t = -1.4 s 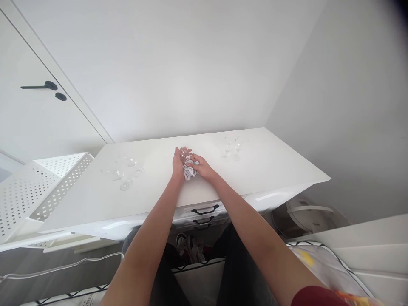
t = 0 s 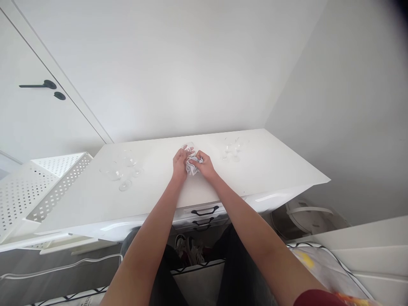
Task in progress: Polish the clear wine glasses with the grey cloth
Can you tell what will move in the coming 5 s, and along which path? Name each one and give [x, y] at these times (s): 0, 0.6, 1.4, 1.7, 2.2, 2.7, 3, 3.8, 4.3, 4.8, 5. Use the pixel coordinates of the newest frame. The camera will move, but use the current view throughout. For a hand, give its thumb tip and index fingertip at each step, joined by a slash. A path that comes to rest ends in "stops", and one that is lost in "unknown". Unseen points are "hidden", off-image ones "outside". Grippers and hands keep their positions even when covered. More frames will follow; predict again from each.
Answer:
grey cloth: [193, 165] [192, 168] [193, 163] [193, 158] [193, 165] [195, 158] [201, 155] [202, 158] [200, 169] [201, 170] [203, 160]
clear wine glass: [189, 153] [187, 155] [184, 154] [189, 156] [186, 155] [172, 155] [168, 154] [183, 153] stops
left hand: [184, 149]/[188, 146] [184, 151]/[187, 146] [178, 148]/[187, 149] [189, 150]/[192, 149] [185, 149]/[190, 149] [167, 149]/[168, 147] [168, 150]/[165, 150] [189, 155]/[182, 149] [188, 158]/[180, 150] [188, 159]/[181, 151] [185, 156]/[180, 150]
right hand: [190, 161]/[201, 161] [190, 162]/[198, 162] [196, 155]/[203, 158] [194, 154]/[194, 148] [190, 161]/[190, 162] [200, 154]/[202, 152] [203, 152]/[205, 154] [198, 153]/[199, 156] [196, 156]/[196, 160] [197, 159]/[196, 162] [199, 157]/[199, 159]

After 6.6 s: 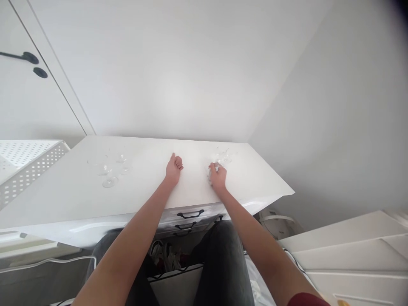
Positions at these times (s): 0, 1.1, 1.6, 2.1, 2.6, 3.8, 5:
grey cloth: [214, 170] [231, 173] [236, 179] [178, 166] [172, 173] [172, 166] [179, 174]
clear wine glass: [220, 159] [230, 161] stops
left hand: [174, 151]/[176, 164] [194, 166]/[182, 170] [195, 166]/[183, 171] [178, 167]/[176, 171] [154, 162]/[154, 167] [159, 162]/[163, 164] [158, 164]/[159, 172]
right hand: [212, 163]/[209, 169] [226, 169]/[227, 174] [231, 175]/[237, 175] [184, 159]/[186, 164] [182, 164]/[181, 166] [189, 155]/[182, 157] [198, 168]/[193, 164]

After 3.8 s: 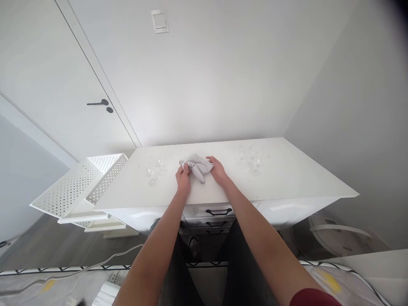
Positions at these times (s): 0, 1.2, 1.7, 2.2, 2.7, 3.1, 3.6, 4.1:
grey cloth: [198, 167] [204, 173] [214, 176] [213, 176] [213, 179] [213, 177] [221, 166] [218, 171]
clear wine glass: [149, 171] [149, 171] [149, 171] [149, 171] [145, 171] [152, 171] [197, 172] [200, 168]
left hand: [187, 164]/[191, 165] [186, 165]/[187, 173] [195, 166]/[192, 172] [162, 177]/[162, 180] [153, 174]/[140, 174] [162, 171]/[151, 167] [208, 177]/[206, 168] [206, 172]/[214, 166]
right hand: [212, 156]/[207, 158] [221, 167]/[217, 164] [226, 167]/[224, 167] [223, 166]/[218, 167] [220, 168]/[217, 170] [221, 167]/[218, 168] [224, 164]/[221, 169] [214, 174]/[215, 163]

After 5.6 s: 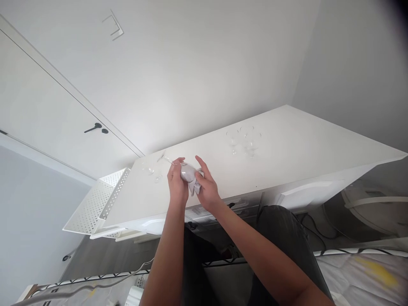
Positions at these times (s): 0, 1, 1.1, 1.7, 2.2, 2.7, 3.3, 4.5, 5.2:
grey cloth: [191, 177] [192, 178] [190, 175] [207, 168] [208, 167] [199, 173] [202, 174] [204, 178] [193, 203]
clear wine glass: [180, 168] [182, 172] [183, 174] [195, 174] [190, 182] [196, 176] [202, 179] [203, 183] [183, 181]
left hand: [177, 162]/[182, 164] [179, 164]/[184, 167] [176, 164]/[186, 169] [188, 189]/[185, 178] [196, 191]/[198, 203] [202, 187]/[205, 198] [205, 193]/[200, 203] [208, 194]/[205, 204] [180, 174]/[188, 172]
right hand: [197, 171]/[197, 158] [195, 174]/[195, 160] [189, 181]/[184, 167] [204, 168]/[205, 157] [215, 158]/[217, 159] [204, 166]/[195, 164] [198, 172]/[203, 163] [200, 167]/[200, 166] [188, 197]/[186, 194]

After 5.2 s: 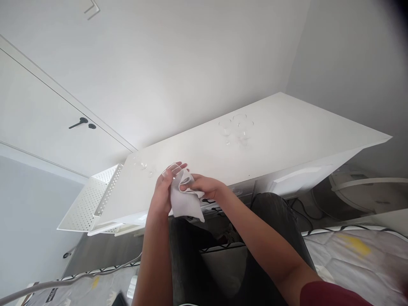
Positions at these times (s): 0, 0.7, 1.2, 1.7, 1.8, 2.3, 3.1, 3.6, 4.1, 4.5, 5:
grey cloth: [185, 196] [178, 177] [187, 172] [190, 180] [189, 184] [194, 182] [232, 184] [238, 187] [247, 180] [241, 181] [234, 181]
clear wine glass: [173, 174] [163, 171] [147, 179] [166, 177] [165, 181] [171, 182] [188, 162] [198, 158] [210, 154] [221, 148] [229, 141]
left hand: [170, 167]/[179, 164] [174, 166]/[169, 166] [148, 171]/[138, 173] [161, 169]/[164, 172] [172, 173]/[158, 173] [189, 183]/[171, 173] [202, 157]/[188, 157] [213, 154]/[199, 153] [215, 157]/[195, 145] [160, 175]/[159, 177] [136, 181]/[138, 183]
right hand: [180, 190]/[178, 187] [173, 188]/[174, 181] [187, 168]/[186, 163] [187, 170]/[188, 176] [190, 166]/[189, 176] [194, 162]/[192, 172] [204, 181]/[201, 183] [207, 181]/[203, 178] [218, 173]/[214, 165] [224, 172]/[221, 171] [231, 165]/[229, 160]

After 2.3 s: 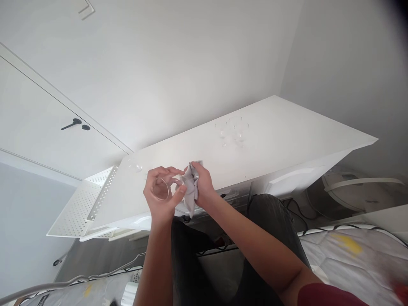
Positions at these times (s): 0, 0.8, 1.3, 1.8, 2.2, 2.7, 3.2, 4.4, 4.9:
grey cloth: [191, 185] [228, 186] [235, 189] [243, 183] [237, 183] [230, 183] [231, 181] [197, 170] [183, 169]
clear wine glass: [167, 185] [185, 165] [195, 161] [206, 156] [217, 151] [225, 144] [226, 143] stops
clear wine glass: [136, 166] [136, 166] [136, 166] [136, 166] [136, 166] [136, 166] [136, 166] [159, 171] [168, 163]
left hand: [185, 186]/[167, 176] [199, 160]/[185, 160] [209, 157]/[195, 156] [211, 159]/[191, 148] [156, 177]/[155, 180] [132, 185]/[134, 186] [128, 181]/[136, 174] [158, 169]/[156, 164] [177, 166]/[174, 159]
right hand: [191, 164]/[189, 174] [201, 184]/[198, 185] [204, 184]/[200, 181] [215, 176]/[211, 168] [221, 174]/[217, 174] [228, 168]/[226, 162] [227, 163]/[227, 158] [205, 158]/[202, 159] [187, 169]/[187, 149]

